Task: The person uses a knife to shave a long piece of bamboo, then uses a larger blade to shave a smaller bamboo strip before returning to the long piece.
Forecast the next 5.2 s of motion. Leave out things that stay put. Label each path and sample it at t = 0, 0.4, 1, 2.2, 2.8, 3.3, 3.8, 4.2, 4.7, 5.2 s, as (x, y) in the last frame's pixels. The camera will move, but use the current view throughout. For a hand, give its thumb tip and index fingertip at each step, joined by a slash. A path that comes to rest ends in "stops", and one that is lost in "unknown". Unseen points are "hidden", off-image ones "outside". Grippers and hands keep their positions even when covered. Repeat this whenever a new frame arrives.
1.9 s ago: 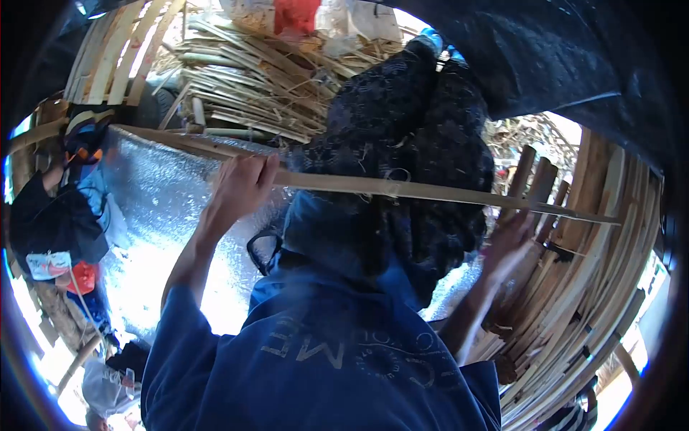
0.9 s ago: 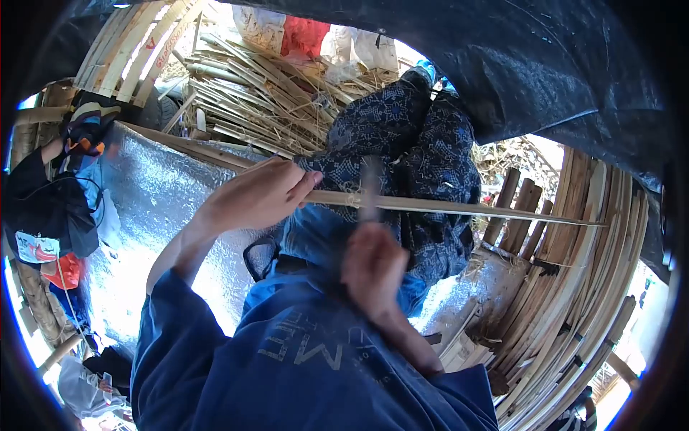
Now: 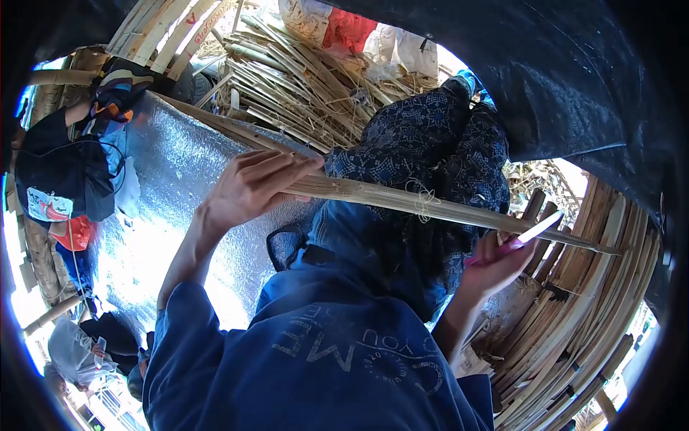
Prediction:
long bamboo strip: (377, 196) (395, 200) (384, 205) (431, 197) (442, 169) (413, 134) (456, 130) (451, 143) (460, 208) (505, 222)
pink-handled knife: (517, 241) (440, 222) (451, 232) (547, 240) (494, 209) (504, 200) (549, 236) (551, 265) (530, 313) (581, 327)
left hand: (301, 199)/(319, 160) (301, 194)/(311, 165) (305, 202)/(304, 183) (297, 190)/(304, 161) (248, 132)/(268, 117) (286, 92)/(306, 81) (197, 49)/(219, 37) (218, 32)/(234, 26) (337, 88)/(345, 94) (472, 194)/(475, 187)
right hand: (528, 229)/(515, 230) (436, 242)/(416, 245) (401, 238)/(381, 250) (547, 224)/(541, 224) (483, 184)/(481, 199) (503, 182)/(492, 185) (561, 226)/(554, 222) (561, 253)/(553, 252) (533, 296)/(527, 302) (588, 307)/(583, 314)

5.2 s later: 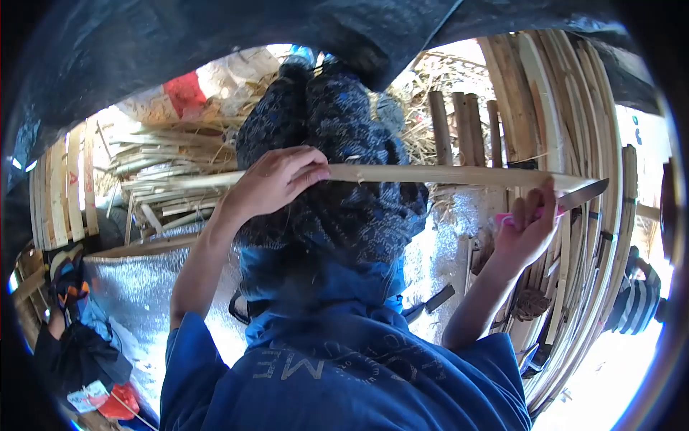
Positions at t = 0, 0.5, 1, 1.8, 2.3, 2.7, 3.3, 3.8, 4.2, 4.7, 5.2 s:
long bamboo strip: (371, 173) (399, 183) (405, 177) (419, 138) (334, 158) (336, 161) (336, 152) (324, 147) (330, 156) (330, 153) (321, 162)
pink-handled knife: (557, 206) (516, 143) (407, 193) (457, 156) (344, 188) (354, 159) (353, 172) (334, 186) (332, 187) (333, 189) (334, 202)
left hand: (324, 172)/(324, 161) (379, 211)/(378, 210) (376, 208)/(374, 229) (368, 182)/(374, 211) (314, 198)/(328, 224) (307, 212)/(325, 232) (312, 214)/(319, 219) (304, 198)/(309, 211) (315, 205)/(315, 200) (308, 212)/(306, 223) (293, 210)/(303, 237)
right hand: (550, 178)/(549, 190) (535, 139)/(501, 135) (413, 206)/(412, 210) (452, 188)/(445, 197) (343, 201)/(366, 204) (348, 189)/(367, 192) (342, 192)/(365, 196) (325, 195)/(352, 196) (321, 201)/(358, 198) (322, 200)/(352, 191) (324, 214)/(358, 214)

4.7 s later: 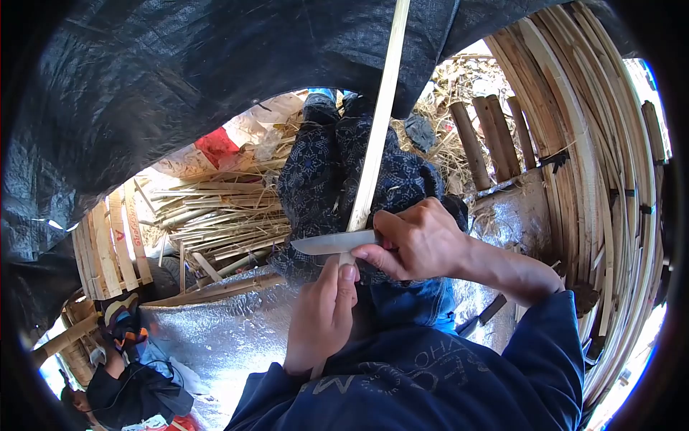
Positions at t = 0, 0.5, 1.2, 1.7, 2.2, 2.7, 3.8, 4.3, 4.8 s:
long bamboo strip: (362, 207) (356, 215) (326, 217) (334, 213) (326, 217) (326, 218) (306, 219) (308, 246) (298, 254)
pink-handled knife: (370, 239) (373, 251) (352, 246) (355, 249) (341, 260) (341, 257) (325, 252) (327, 212) (320, 213)
left hand: (350, 266)/(351, 273) (337, 264)/(350, 284) (313, 255)/(327, 275) (311, 256)/(325, 291) (305, 263)/(314, 297) (304, 264)/(315, 299) (292, 262)/(305, 294) (294, 296)/(305, 328) (292, 302)/(302, 331)
right hand: (361, 253)/(388, 236) (365, 265)/(397, 256) (344, 264)/(377, 249) (341, 264)/(375, 251) (328, 275)/(363, 258) (328, 276)/(365, 260) (317, 269)/(352, 245) (326, 218)/(361, 207) (307, 228)/(341, 210)

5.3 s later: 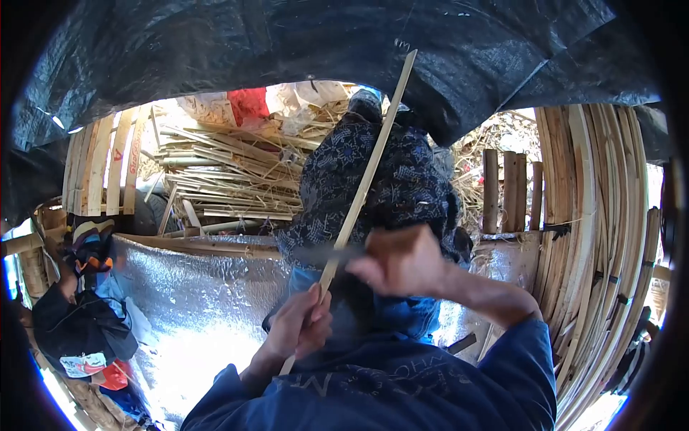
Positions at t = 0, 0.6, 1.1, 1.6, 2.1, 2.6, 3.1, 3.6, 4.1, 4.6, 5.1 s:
long bamboo strip: (342, 239) (347, 248) (354, 245) (329, 251) (343, 254) (345, 247) (341, 250) (344, 249) (347, 247) (357, 241) (372, 220)
pink-handled knife: (357, 255) (400, 168) (365, 251) (361, 225) (379, 191) (354, 237) (351, 251) (352, 258) (348, 258) (437, 114) (434, 93)
left hand: (310, 281)/(313, 314) (314, 293)/(319, 326) (317, 294)/(321, 327) (308, 286)/(317, 315) (322, 292)/(325, 320) (321, 291)/(324, 318) (319, 287)/(322, 318) (322, 289)/(325, 320) (326, 291)/(326, 320) (329, 311)/(325, 331) (340, 317)/(333, 331)
right hand: (351, 267)/(382, 259) (397, 177)/(414, 193) (363, 257)/(389, 253) (369, 248)/(367, 236) (388, 202)/(396, 215) (363, 243)/(376, 252) (362, 257)/(375, 267) (355, 262)/(369, 272) (358, 260)/(369, 270) (447, 109)/(443, 127) (440, 84)/(446, 118)

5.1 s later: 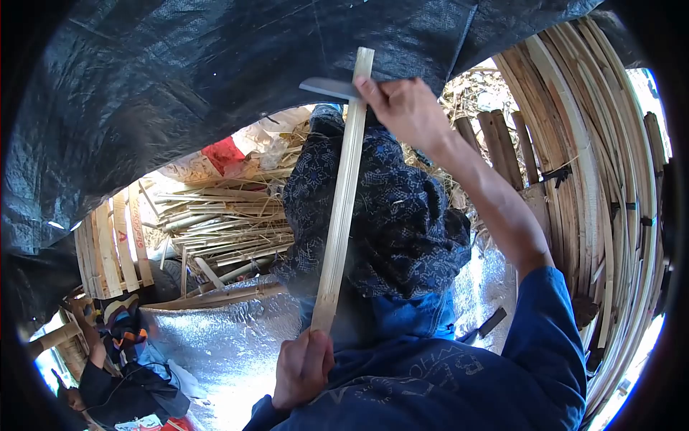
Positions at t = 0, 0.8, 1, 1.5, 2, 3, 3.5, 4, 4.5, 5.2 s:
long bamboo strip: (337, 242) (312, 247) (337, 249) (352, 222) (340, 225) (361, 230) (392, 236) (396, 242) (386, 240) (382, 237)
pink-handled knife: (361, 94) (403, 150) (403, 188) (373, 261) (353, 266) (396, 251) (494, 254) stops
large dark rectangular blade: (482, 329) (482, 329) (482, 329) (482, 329) (482, 329) (482, 329) (482, 329) (484, 333) (439, 249) (398, 251)
left hand: (329, 341)/(328, 354) (297, 310)/(317, 331) (327, 281)/(339, 282) (345, 247)/(351, 257) (335, 256)/(335, 252) (346, 251)/(360, 249) (388, 246)/(394, 238) (394, 246)/(401, 249) (388, 246)/(392, 237) (384, 257)/(379, 245)
right hand: (359, 84)/(386, 112) (417, 145)/(399, 174) (414, 200)/(403, 194) (378, 301)/(373, 261) (359, 307)/(356, 262) (400, 262)/(415, 256) (501, 265)/(508, 259) (468, 335)/(477, 333) (431, 264)/(431, 243) (400, 265)/(410, 255)

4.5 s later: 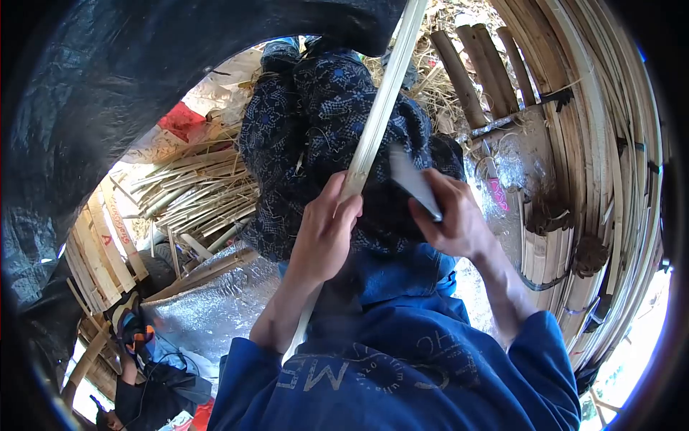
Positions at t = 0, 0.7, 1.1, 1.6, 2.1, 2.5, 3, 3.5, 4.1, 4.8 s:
long bamboo strip: (354, 183) (350, 180) (353, 181) (348, 178) (344, 178) (345, 182) (343, 178) (342, 188) (337, 188) (339, 183)
large dark rectangular blade: (423, 194) (371, 197) (370, 197) (368, 195) (361, 195) (356, 195) (355, 188) (367, 197) stops
left hand: (357, 191)/(363, 179) (355, 205)/(350, 189) (347, 202)/(353, 218) (341, 198)/(346, 217) (332, 192)/(341, 217) (333, 201)/(337, 214) (331, 187)/(338, 205) (327, 202)/(346, 228) (327, 201)/(339, 228) (318, 194)/(340, 219)
right hand: (418, 207)/(415, 180) (380, 210)/(391, 196) (382, 209)/(391, 195) (374, 205)/(383, 189) (350, 213)/(372, 171) (352, 219)/(355, 166) (344, 204)/(349, 167) (352, 220)/(364, 167) (344, 213)/(355, 156) (350, 211)/(363, 160)

